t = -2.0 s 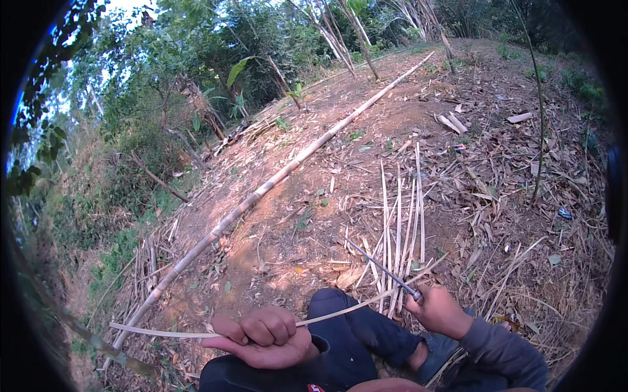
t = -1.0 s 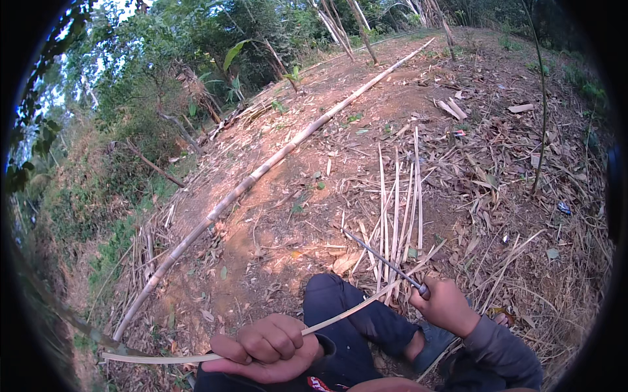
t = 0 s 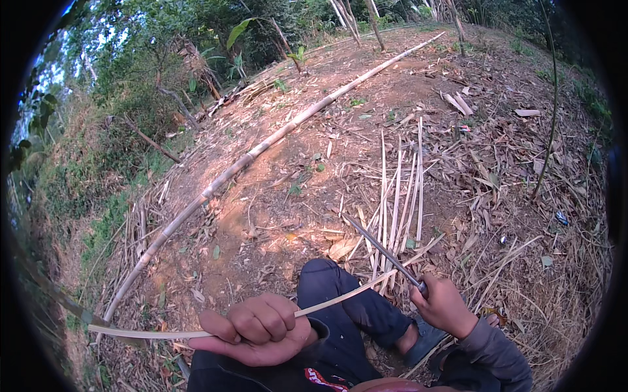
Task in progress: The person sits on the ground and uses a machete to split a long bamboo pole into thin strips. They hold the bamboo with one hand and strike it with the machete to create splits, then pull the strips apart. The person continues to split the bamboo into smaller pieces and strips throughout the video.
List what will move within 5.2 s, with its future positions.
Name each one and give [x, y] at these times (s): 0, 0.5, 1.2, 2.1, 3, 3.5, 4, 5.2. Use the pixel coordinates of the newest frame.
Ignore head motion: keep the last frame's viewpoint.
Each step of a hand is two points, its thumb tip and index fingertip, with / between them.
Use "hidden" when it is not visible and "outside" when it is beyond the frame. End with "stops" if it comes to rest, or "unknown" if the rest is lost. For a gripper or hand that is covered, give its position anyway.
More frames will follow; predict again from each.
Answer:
machete with reddish handle: [392, 260] [375, 263] [388, 262] [391, 264] [375, 269] [374, 270] [366, 272] [339, 284]
right hand: [412, 292]/[427, 292] [405, 297]/[418, 295] [408, 292]/[421, 293] [404, 291]/[417, 297] [398, 294]/[406, 297] [398, 295]/[408, 296] [392, 305]/[405, 303] [384, 317]/[398, 304]

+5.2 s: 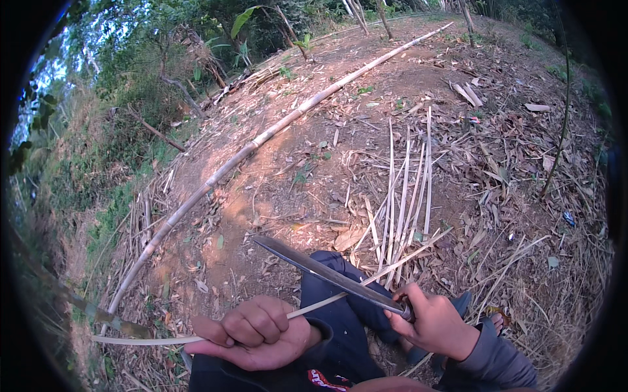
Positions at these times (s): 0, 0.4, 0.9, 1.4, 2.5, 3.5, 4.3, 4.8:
machete with reddish handle: [343, 282] [335, 297] [337, 295] [373, 262] [366, 272] [360, 276] [360, 268] [367, 262]
left hand: [188, 350]/[226, 342] [191, 351]/[226, 348] [191, 364]/[231, 356] [188, 360]/[227, 353] unknown
right hand: [388, 318]/[403, 304] [390, 319]/[400, 305] [391, 314]/[405, 305] [402, 300]/[418, 296] [405, 298]/[417, 292] [398, 311]/[411, 303] [399, 299]/[413, 293] [408, 295]/[418, 288]

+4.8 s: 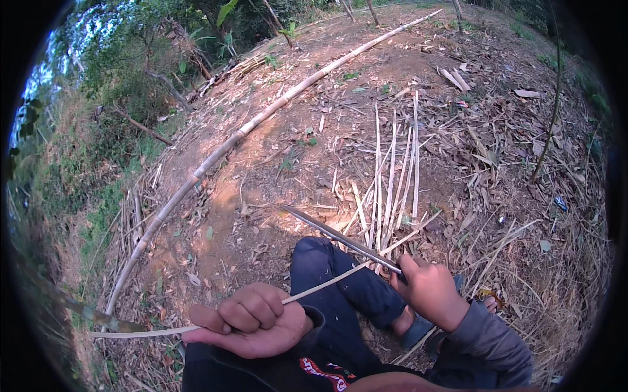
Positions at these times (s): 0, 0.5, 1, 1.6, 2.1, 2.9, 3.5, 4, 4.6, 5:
machete with reddish handle: [355, 246] [358, 249] [359, 251] [346, 260] [335, 266] [374, 248] [343, 262] [361, 251] [359, 246] [424, 225]
left hand: [187, 340]/[223, 331] [187, 343]/[224, 333] [187, 351]/[227, 341] [191, 347]/[229, 339] [189, 337]/[225, 326] [185, 333]/[222, 322] [193, 341]/[233, 328] [186, 326]/[223, 314] [187, 321]/[223, 311] [189, 330]/[229, 321]
right hand: [397, 279]/[408, 272] [398, 280]/[408, 272] [399, 278]/[409, 270] [386, 298]/[399, 288] [382, 292]/[400, 284] [403, 288]/[416, 281] [397, 288]/[413, 277] [404, 280]/[416, 273] [404, 275]/[416, 266] [436, 252]/[443, 251]

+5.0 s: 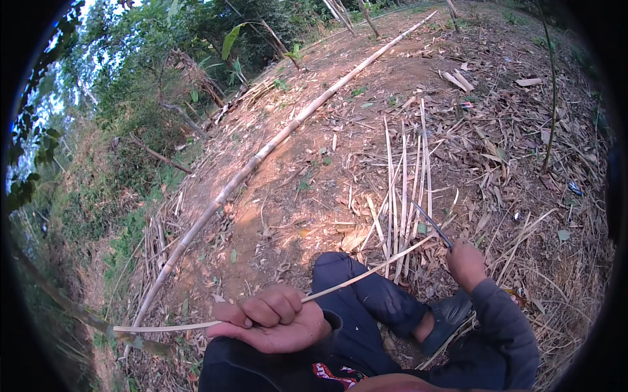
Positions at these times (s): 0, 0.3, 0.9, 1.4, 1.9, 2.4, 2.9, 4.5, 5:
machete with reddish handle: [438, 230] [425, 258] [437, 245] [435, 236] [465, 236] [469, 235] [456, 237] [471, 235] [546, 208]
long thin bamboo strip: [305, 299] [294, 296] [299, 296] [306, 297] [305, 318] [341, 330] [324, 290] [335, 246] [350, 203]
left hand: [209, 334]/[245, 325] [203, 321]/[236, 314] [207, 324]/[242, 319] [224, 344]/[248, 325] [301, 377]/[272, 334] outside/[274, 351] [201, 312]/[237, 315] [198, 239]/[213, 259] [210, 231]/[224, 238]
right hand: [452, 255]/[459, 254] [450, 271]/[459, 265] [463, 268]/[470, 263] [452, 262]/[461, 262] [472, 257]/[478, 257] [468, 255]/[473, 255] [468, 258]/[474, 258] [474, 255]/[479, 259] [537, 238]/[535, 256]

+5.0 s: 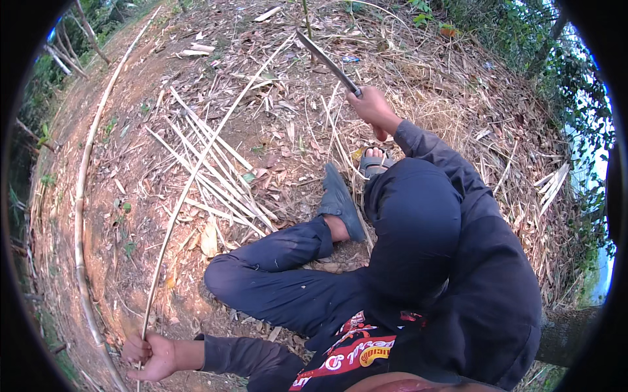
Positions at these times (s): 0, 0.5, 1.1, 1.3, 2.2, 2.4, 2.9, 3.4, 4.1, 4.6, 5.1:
machete with reddish handle: [339, 74] [377, 56] [400, 149] [397, 141] [340, 104] [380, 120] [371, 151] [409, 114] [346, 156] [345, 188] [368, 183]
long thin bamboo strip: [177, 211] [343, 182] [357, 207] [320, 191] [335, 158] [314, 169] [354, 192] [370, 201] [353, 168] [361, 187] [373, 187]
left hand: [124, 371]/[139, 362] [234, 278]/[243, 277] [223, 303]/[236, 290] [224, 294]/[238, 283] [329, 174]/[340, 188] [312, 173]/[318, 182] [350, 207]/[352, 220] [356, 234]/[357, 248] [349, 162]/[361, 166] [362, 175]/[371, 185] [375, 185]/[380, 195]
right hand: [348, 97]/[357, 108] [367, 48]/[369, 67] [393, 153]/[390, 155] [394, 146]/[388, 147] [337, 105]/[349, 126] [381, 128]/[390, 144] [396, 155]/[399, 144] [424, 125]/[433, 124] [383, 161]/[380, 146] [378, 172]/[380, 162] [398, 170]/[401, 164]

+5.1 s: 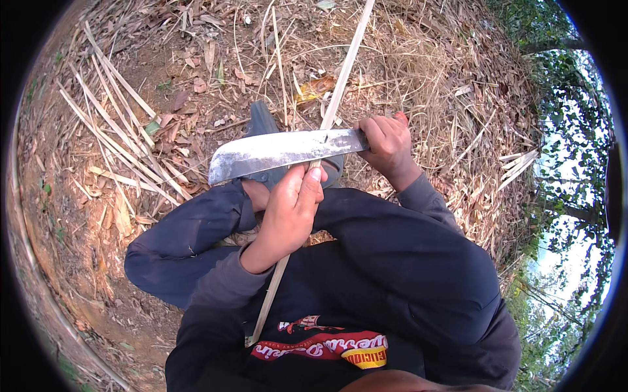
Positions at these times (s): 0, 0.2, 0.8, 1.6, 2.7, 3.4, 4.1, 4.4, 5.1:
machete with reddish handle: [309, 146] [389, 62] [270, 160] [365, 83] [368, 111] [366, 124] [364, 121] [365, 122] [282, 96]
long thin bamboo strip: [313, 169] [288, 199] [275, 150] [279, 150] [300, 137] [324, 137] [95, 118] [133, 135] [179, 164]
left hand: [317, 170]/[323, 181] [292, 205]/[300, 218] [273, 162]/[281, 180] [260, 199]/[267, 218] [229, 219]/[234, 241] [43, 213]/[71, 228] unknown
right hand: [357, 133]/[363, 128] [393, 91]/[403, 98] [302, 163]/[315, 150] [376, 112]/[385, 116] [363, 133]/[362, 135] [356, 144]/[358, 146] [358, 141]/[362, 147] [358, 142]/[363, 148] [307, 133]/[315, 134]

